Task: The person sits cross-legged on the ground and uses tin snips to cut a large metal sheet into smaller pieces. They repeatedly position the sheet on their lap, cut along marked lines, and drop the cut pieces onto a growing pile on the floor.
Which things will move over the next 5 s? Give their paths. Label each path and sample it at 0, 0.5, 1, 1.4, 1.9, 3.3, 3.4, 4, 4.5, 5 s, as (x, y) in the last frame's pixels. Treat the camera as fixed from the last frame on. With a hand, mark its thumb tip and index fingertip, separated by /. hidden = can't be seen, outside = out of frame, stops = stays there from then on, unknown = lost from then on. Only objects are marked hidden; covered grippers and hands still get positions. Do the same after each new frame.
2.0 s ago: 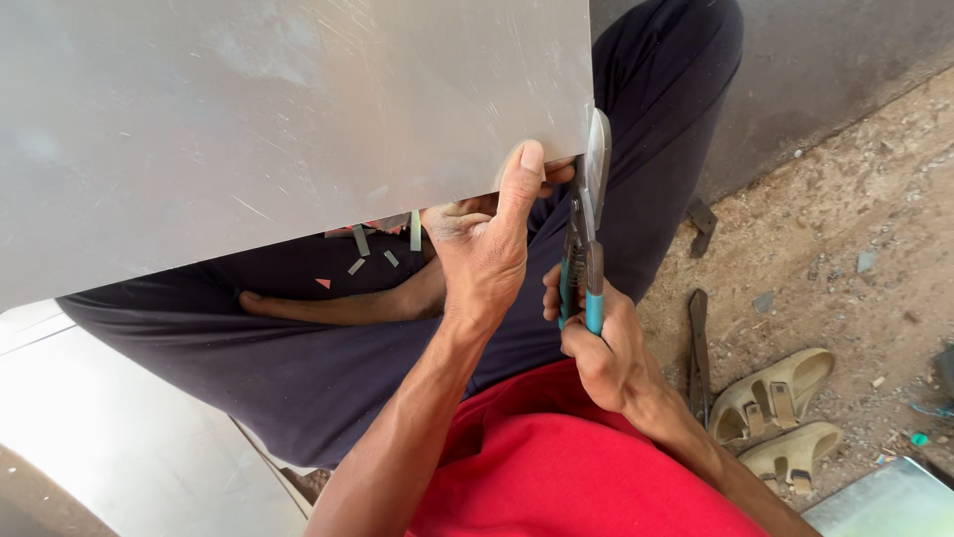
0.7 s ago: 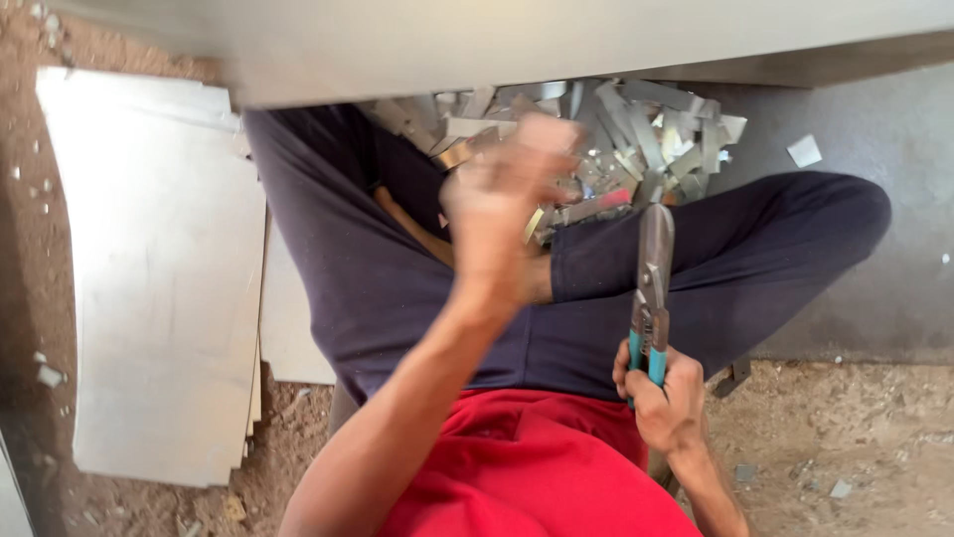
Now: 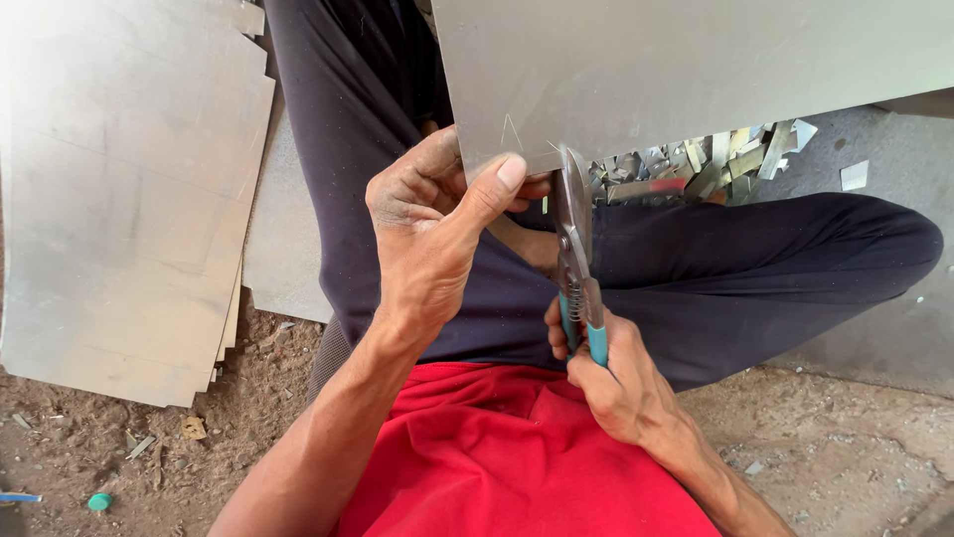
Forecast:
tin snips with teal handles: (578, 261) (620, 283) (696, 335) (682, 323) (700, 314) (638, 265) (643, 260) (652, 308) (666, 293) (694, 328)
plain metal sheet: (671, 67) (638, 85) (659, 147) (632, 147) (628, 156) (638, 84) (632, 86) (666, 105) (673, 136) (685, 98)
left hand: (512, 174)/(519, 149) (528, 85)/(527, 160) (750, 250)/(748, 245) (727, 254)/(722, 235) (717, 267)/(710, 264) (536, 210)/(495, 128) (534, 208)/(495, 127) (587, 221)/(564, 147) (614, 236)/(594, 169) (659, 211)/(662, 152)
right hand: (581, 361)/(556, 326) (639, 365)/(614, 345) (654, 421)/(637, 342) (640, 401)/(623, 360) (654, 374)/(638, 356) (686, 360)/(627, 294) (688, 351)/(629, 290) (663, 398)/(621, 330) (668, 384)/(645, 362) (681, 414)/(654, 398)

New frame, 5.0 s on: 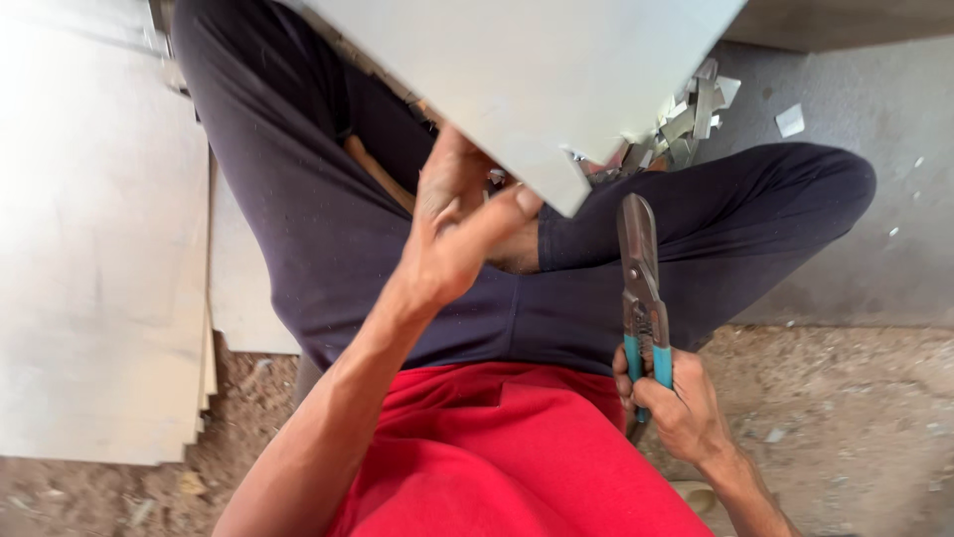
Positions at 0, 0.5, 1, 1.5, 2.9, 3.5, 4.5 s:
tin snips with teal handles: (644, 298) (679, 316) (659, 302) (650, 312) (585, 288) (648, 247) (513, 247)
plain metal sheet: (537, 75) (508, 69) (521, 104) (532, 106) (714, 116) outside (107, 294)
left hand: (544, 181)/(532, 127) (611, 174)/(605, 184) (675, 222)/(672, 219) (693, 217)/(687, 201) (519, 212)/(468, 198) (436, 119)/(446, 119) outside
right hand: (645, 384)/(619, 375) (657, 396)/(637, 356) (632, 389)/(614, 356) (623, 393)/(608, 361) (611, 367)/(602, 362) (646, 323)/(625, 307) (538, 324)/(523, 320)

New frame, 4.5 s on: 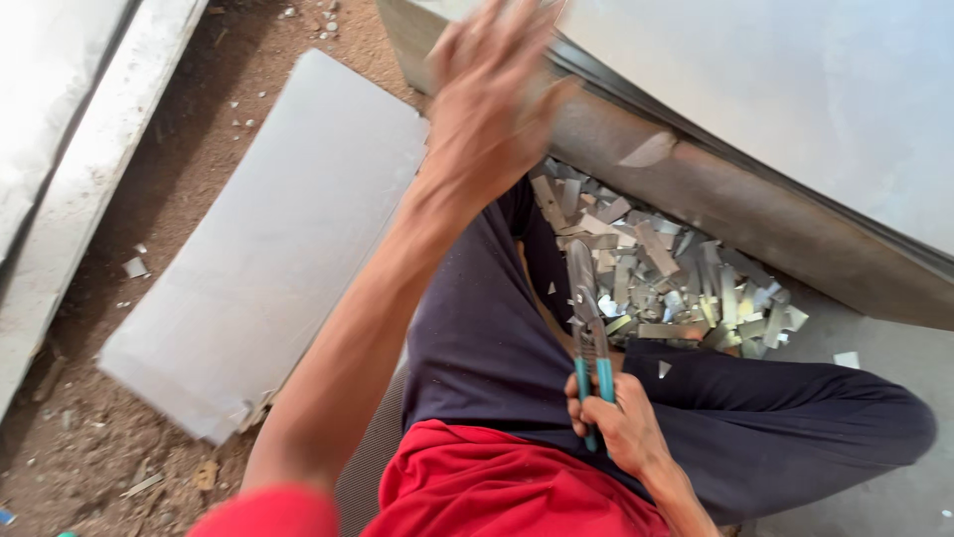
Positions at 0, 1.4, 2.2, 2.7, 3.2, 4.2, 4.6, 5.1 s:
tin snips with teal handles: (589, 331) (629, 311) (673, 403) (680, 401) (676, 401) (658, 348) (660, 356) (626, 317)
metal sheet with blue edge: (790, 90) (680, 164) (617, 198) (609, 217) (598, 221) (639, 181) (631, 170) (631, 176)
left hand: (550, 93)/(533, 30) (574, 203)/(576, 168) (690, 289)/(692, 302) (686, 315)/(687, 317) (681, 326)/(682, 325) (602, 248)/(583, 198) (558, 246)/(554, 207) (551, 239)/(532, 189)
right hand: (585, 403)/(572, 395) (622, 384)/(606, 356) (632, 469)/(615, 406) (639, 473)/(631, 402) (632, 448)/(621, 416) (672, 430)/(647, 388) (687, 428)/(659, 384) (655, 388)/(619, 348)

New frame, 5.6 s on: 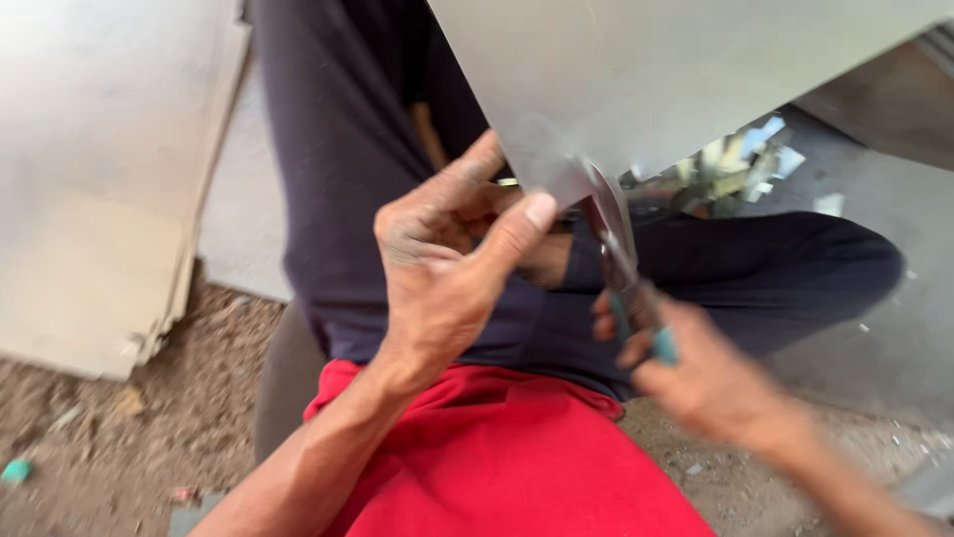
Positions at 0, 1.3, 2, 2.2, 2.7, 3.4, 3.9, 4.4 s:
tin snips with teal handles: (623, 268) (675, 341) (673, 355) (658, 344) (649, 353) (609, 359) (606, 310) (581, 296)
metal sheet with blue edge: (656, 75) (704, 59) (654, 139) (659, 140) (639, 152) (788, 207) (874, 182) outside
left hand: (534, 209)/(505, 128) (647, 208)/(647, 160) (704, 289)/(687, 288) (707, 292)/(694, 277) (701, 288)/(693, 272) (568, 253)/(571, 224) (615, 241)/(583, 203) (812, 231)/(768, 235)
right hand: (631, 365)/(598, 314) (638, 412)/(624, 392) (632, 435)/(616, 382) (621, 419)/(601, 394) (617, 433)/(602, 397) (620, 446)/(593, 395) (618, 398)/(611, 387) (579, 333)/(572, 334)

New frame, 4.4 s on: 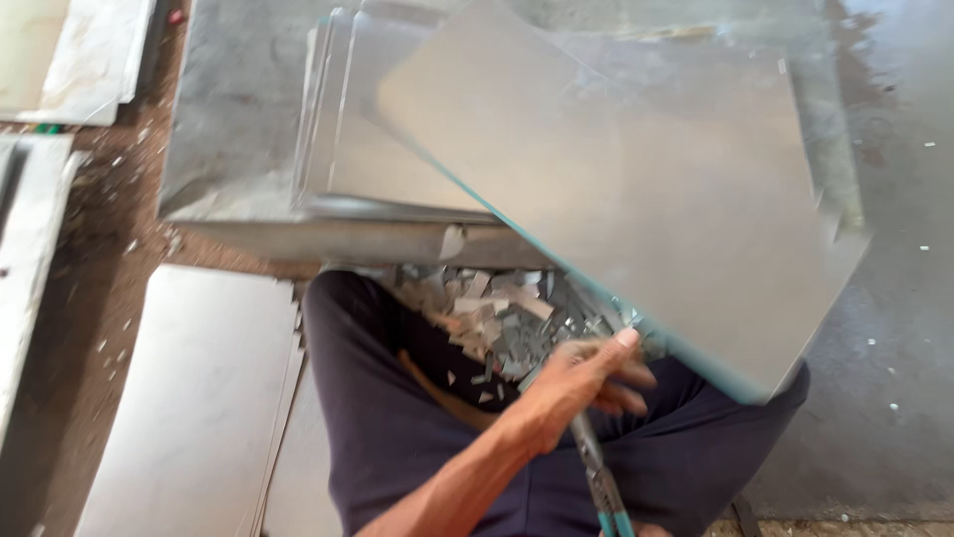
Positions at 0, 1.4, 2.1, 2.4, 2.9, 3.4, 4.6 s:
tin snips with teal handles: (599, 477) (521, 365) (595, 458) (578, 420) (607, 422) (604, 433) (523, 407)
metal sheet with blue edge: (634, 186) (420, 220) (552, 260) (558, 278) (557, 278) (480, 285) (474, 265)
left hand: (610, 331)/(616, 348) (348, 305)/(334, 307) (506, 310)/(516, 311) (476, 333)/(486, 322) (481, 237)/(474, 282) (583, 331)/(589, 327) (442, 343)/(427, 291)
right hand: (611, 520)/(607, 525) (559, 396)/(566, 394) (609, 533)/(587, 510) (598, 499)/(582, 470) (642, 480)/(644, 484) (579, 512)/(568, 483) (542, 486)/(510, 433)

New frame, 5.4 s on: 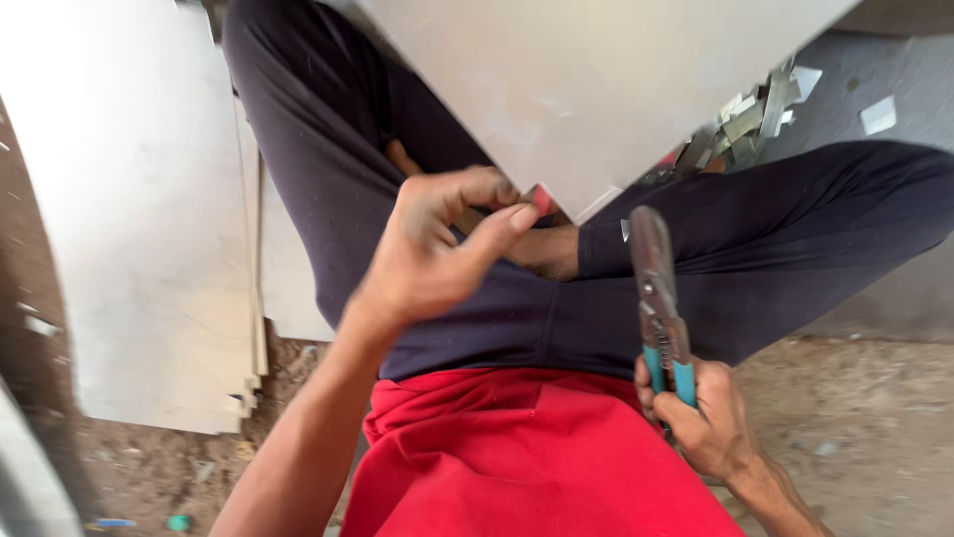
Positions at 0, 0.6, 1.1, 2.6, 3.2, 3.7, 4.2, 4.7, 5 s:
tin snips with teal handles: (660, 313) (711, 325) (685, 321) (547, 254) (593, 259) (576, 252) (561, 181) (626, 236) (669, 290)
metal sheet with blue edge: (596, 82) (566, 85) (532, 75) (145, 243) (103, 266) stops
plain metal sheet: hidden hidden hidden outside outside outside outside outside (681, 24)
left hand: (525, 203)/(510, 204) (748, 250)/(745, 240) (705, 232)/(695, 229) (225, 289)/(228, 296) outside (370, 152)/(370, 128) (350, 175)/(304, 184) outside (635, 107)/(617, 167)
right hand: (664, 395)/(643, 388) (658, 407)/(648, 338) (690, 387)/(686, 378) (578, 342)/(555, 333) (608, 342)/(590, 326) (628, 328)/(577, 280) (630, 237)/(593, 224) (685, 293)/(690, 286) (668, 364)/(650, 361)

